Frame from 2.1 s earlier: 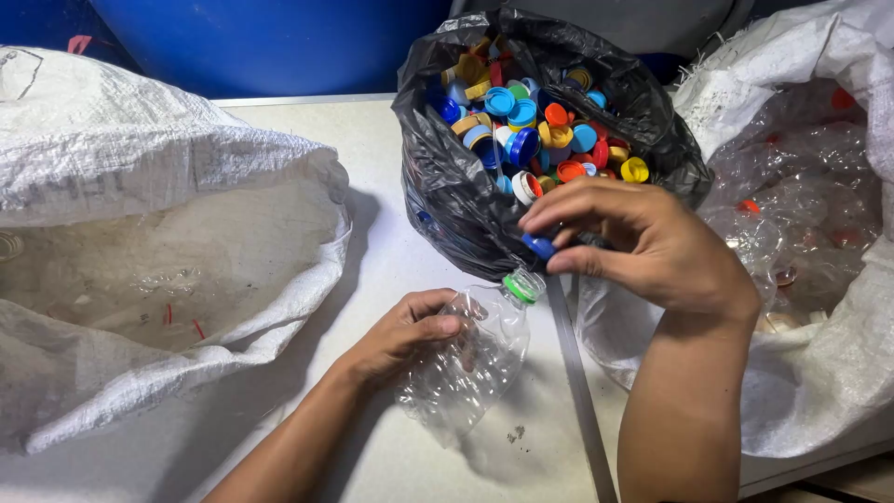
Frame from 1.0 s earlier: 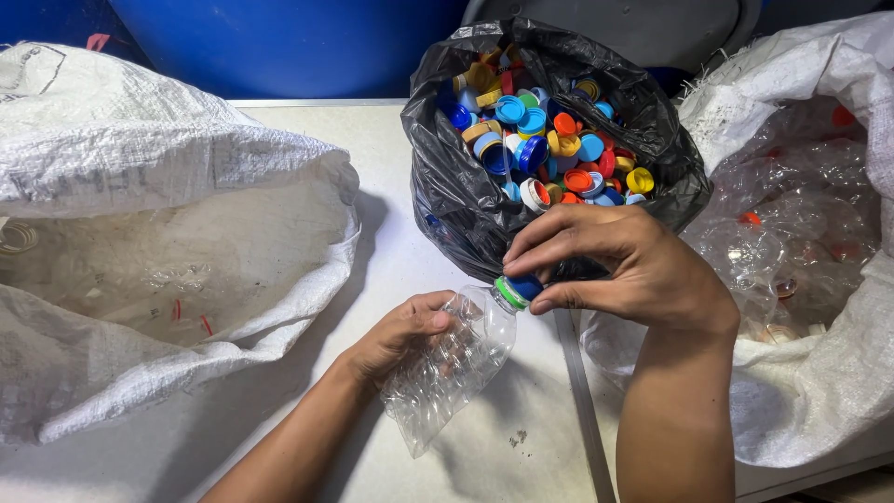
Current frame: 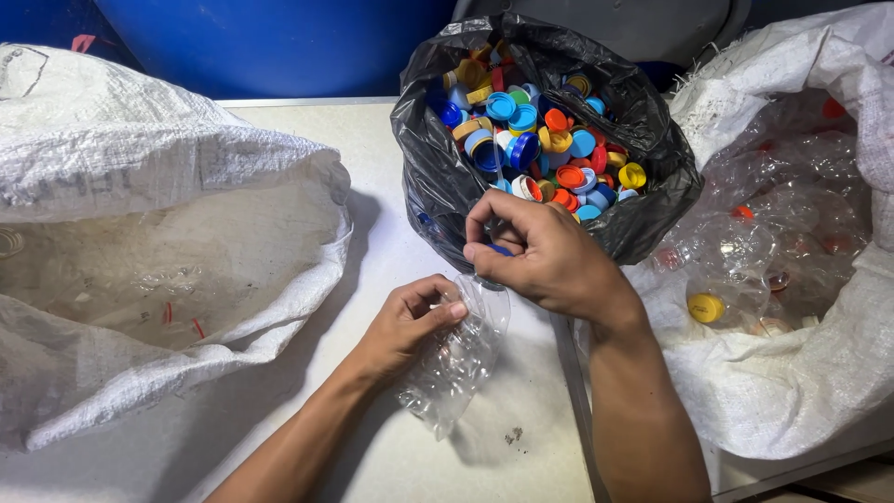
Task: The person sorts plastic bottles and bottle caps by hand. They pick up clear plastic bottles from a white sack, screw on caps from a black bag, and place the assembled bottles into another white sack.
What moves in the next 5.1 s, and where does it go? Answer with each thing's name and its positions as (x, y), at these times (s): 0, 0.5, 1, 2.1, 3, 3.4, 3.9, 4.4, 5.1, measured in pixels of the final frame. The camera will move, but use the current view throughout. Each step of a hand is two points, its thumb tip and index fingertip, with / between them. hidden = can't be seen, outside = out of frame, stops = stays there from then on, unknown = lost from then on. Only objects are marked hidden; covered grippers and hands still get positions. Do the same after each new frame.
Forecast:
clear plastic bottle with green neck ring: (455, 349) (476, 335) (469, 333) (742, 241) (734, 260) stops
dark blue bottle cap: (497, 253) (492, 250) (487, 246) (754, 224) (733, 228) stops
small clear bottle with red neck ring: (173, 282) (173, 282) (173, 282) (173, 282) (173, 282) (173, 282) (434, 234) (450, 292) (456, 299)
left hand: (462, 308)/(464, 308) (467, 312)/(450, 316) (454, 305)/(445, 300) (457, 305)/(454, 289) (463, 318)/(455, 290) (434, 292)/(432, 289) (424, 299)/(428, 272) (430, 306)/(436, 299) (449, 308)/(450, 301)
right hand: (467, 255)/(477, 249) (476, 237)/(499, 231) (502, 264)/(480, 234) (780, 221)/(775, 203) (256, 364)/(238, 332) (149, 319)/(112, 267) (419, 286)/(427, 233) (489, 268)/(481, 231) (539, 138)/(532, 102)

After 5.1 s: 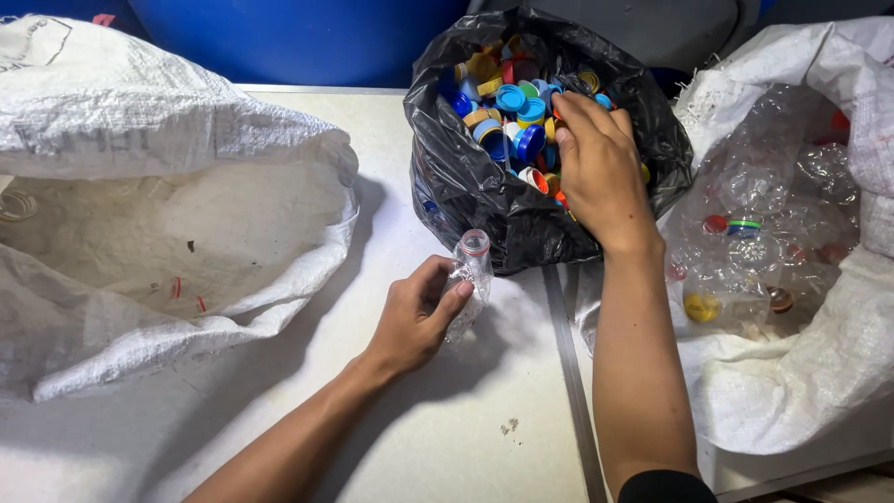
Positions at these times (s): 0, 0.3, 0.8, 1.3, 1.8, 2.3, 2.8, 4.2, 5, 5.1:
small clear bottle with red neck ring: (467, 286) (469, 287) (467, 286) (472, 292) (452, 281) (435, 276) (431, 277) hidden (783, 167) (782, 166)
orange-red bottle cap: hidden (570, 128) (552, 186) (488, 250) (474, 263) (456, 257) (454, 246) hidden (796, 182) (792, 186)
left hand: (468, 286)/(467, 282) (469, 288)/(466, 283) (466, 288)/(465, 282) (472, 294)/(470, 284) (459, 286)/(449, 270) (453, 276)/(450, 274) (450, 274)/(449, 269) (401, 253)/(422, 225) stops
right hand: (562, 129)/(558, 94) (570, 131)/(566, 107) (533, 202)/(543, 171) (497, 259)/(477, 234) (486, 283)/(451, 259) (458, 280)/(440, 247) (439, 262)/(449, 242) unknown

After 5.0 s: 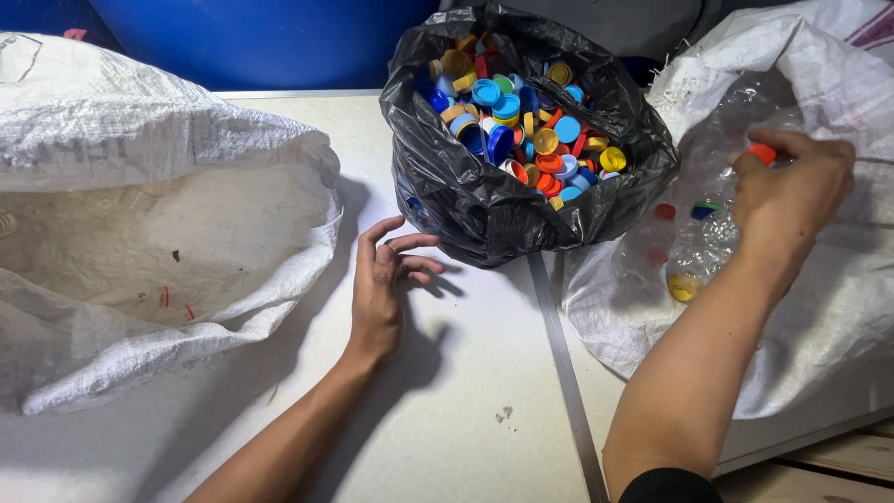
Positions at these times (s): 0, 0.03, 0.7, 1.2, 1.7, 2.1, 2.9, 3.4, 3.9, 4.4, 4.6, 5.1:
small clear bottle with red neck ring: (747, 140) (747, 140) hidden hidden hidden hidden (776, 132) stops
orange-red bottle cap: (761, 154) (758, 158) hidden hidden hidden hidden (782, 155) stops
clear plastic bottle with white neck ring: hidden hidden hidden hidden hidden (207, 266) (448, 253) (447, 256) (438, 252) (444, 263) stops
white bottle cap: hidden hidden hidden hidden hidden hidden hidden hidden (493, 126) (484, 184) (474, 196) (487, 184)
left hand: (381, 247)/(402, 219) (381, 247)/(402, 220) (430, 261)/(436, 264) (429, 255)/(432, 256) (426, 263)/(430, 269) (431, 259)/(438, 259) (440, 249)/(455, 248) (444, 255)/(450, 256) (432, 249)/(446, 247) (437, 256)/(452, 251) stops
right hand: (745, 159)/(756, 135) (743, 161)/(751, 137) (692, 113)/(684, 101) (135, 287)/(93, 238) (137, 242)/(142, 235) (209, 310)/(165, 288) (489, 290)/(465, 270) (493, 107)/(484, 89) (488, 143)/(493, 118) (499, 194)/(481, 152) (489, 217)/(464, 178) (468, 168)/(504, 170)

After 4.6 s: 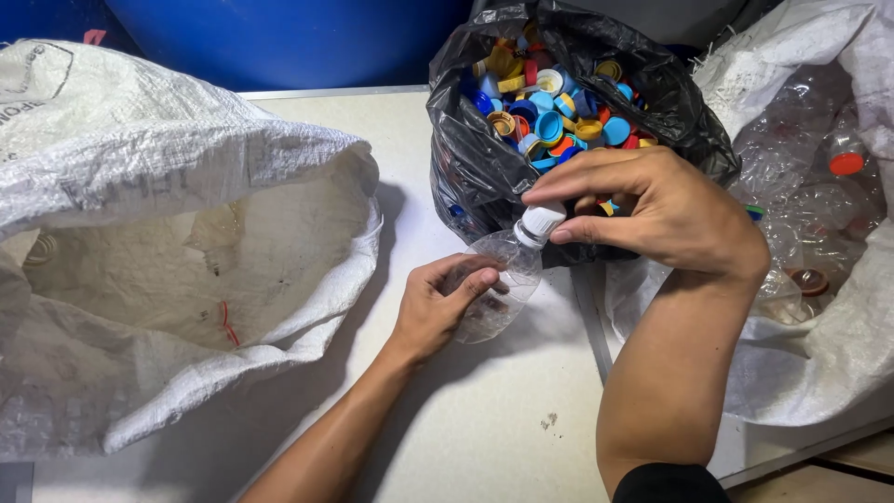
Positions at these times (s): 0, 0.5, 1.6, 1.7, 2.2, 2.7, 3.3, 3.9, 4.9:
clear plastic bottle with white neck ring: (497, 282) (494, 280) (493, 279) (492, 279) (494, 280) (488, 279) (480, 284) (475, 285) (814, 190)
white bottle cap: (542, 219) (546, 198) hidden hidden hidden hidden hidden hidden (617, 168)
white bottle cap: (549, 81) (549, 81) (560, 89) (566, 95) (562, 108) (523, 178) (507, 216) (497, 213) outside
left hand: (491, 274)/(503, 268) (488, 269)/(500, 270) (484, 266)/(500, 272) (484, 266)/(500, 272) (485, 267)/(501, 273) (479, 262)/(495, 269) (472, 261)/(489, 271) (469, 259)/(484, 277) (436, 259)/(429, 245)
right hand: (559, 241)/(531, 200) (530, 186)/(564, 185) (565, 115)/(567, 92) (571, 107)/(582, 93) (566, 127)/(561, 81) (530, 194)/(541, 167) (507, 243)/(502, 202) (495, 238)/(497, 206) (859, 263)/(887, 240)

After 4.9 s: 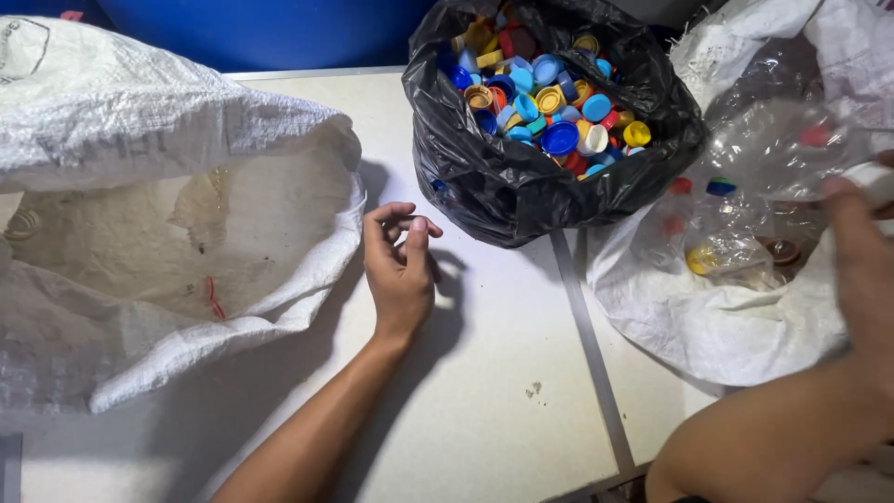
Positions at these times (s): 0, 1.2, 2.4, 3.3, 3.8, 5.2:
clear plastic bottle with white neck ring: (775, 151) (650, 234) stops
white bottle cap: (869, 182) (665, 213) stops
crumpled clear bottle with red neck ring: hidden hidden (420, 212) (422, 236) stops
left hand: (416, 222)/(410, 211) (448, 253)/(444, 236) (449, 243)/(368, 180) (420, 224)/(443, 205) (424, 223)/(438, 196) (418, 221)/(444, 211)
right hand: (815, 215)/(839, 192) (152, 225)/(122, 186) (414, 174)/(413, 155) (597, 84)/(602, 68) (475, 98)/(466, 65) (530, 58)/(536, 54)

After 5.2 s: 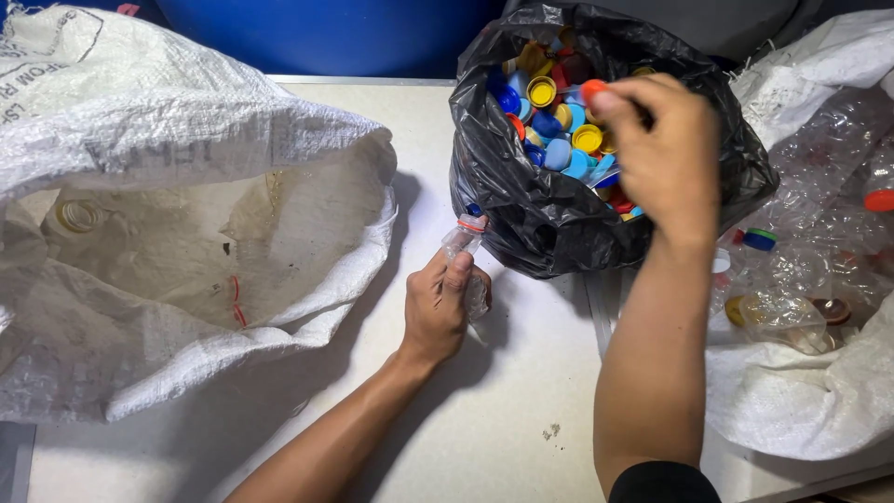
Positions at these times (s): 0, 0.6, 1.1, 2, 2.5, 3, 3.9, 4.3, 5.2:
crumpled clear bottle with red neck ring: (468, 265) (467, 266) (467, 267) (466, 268) (467, 268) (468, 272) (467, 279) (466, 279) (650, 229)
orange bottle cap: (594, 94) (637, 133) (637, 133) (628, 115) (624, 104) (456, 206) (466, 241) (534, 233) (729, 208)
left hand: (464, 254)/(488, 242) (463, 255)/(484, 229) (461, 255)/(479, 223) (459, 257)/(485, 240) (461, 258)/(487, 261) (469, 267)/(483, 239) (465, 285)/(489, 274) (461, 287)/(486, 279) (481, 297)/(436, 203)
right hand: (600, 97)/(605, 93) (689, 158)/(686, 146) (691, 148)/(680, 133) (606, 141)/(611, 113) (623, 107)/(623, 93) (468, 201)/(459, 183) (489, 248)/(487, 236) (455, 245)/(455, 223) (746, 203)/(752, 194)

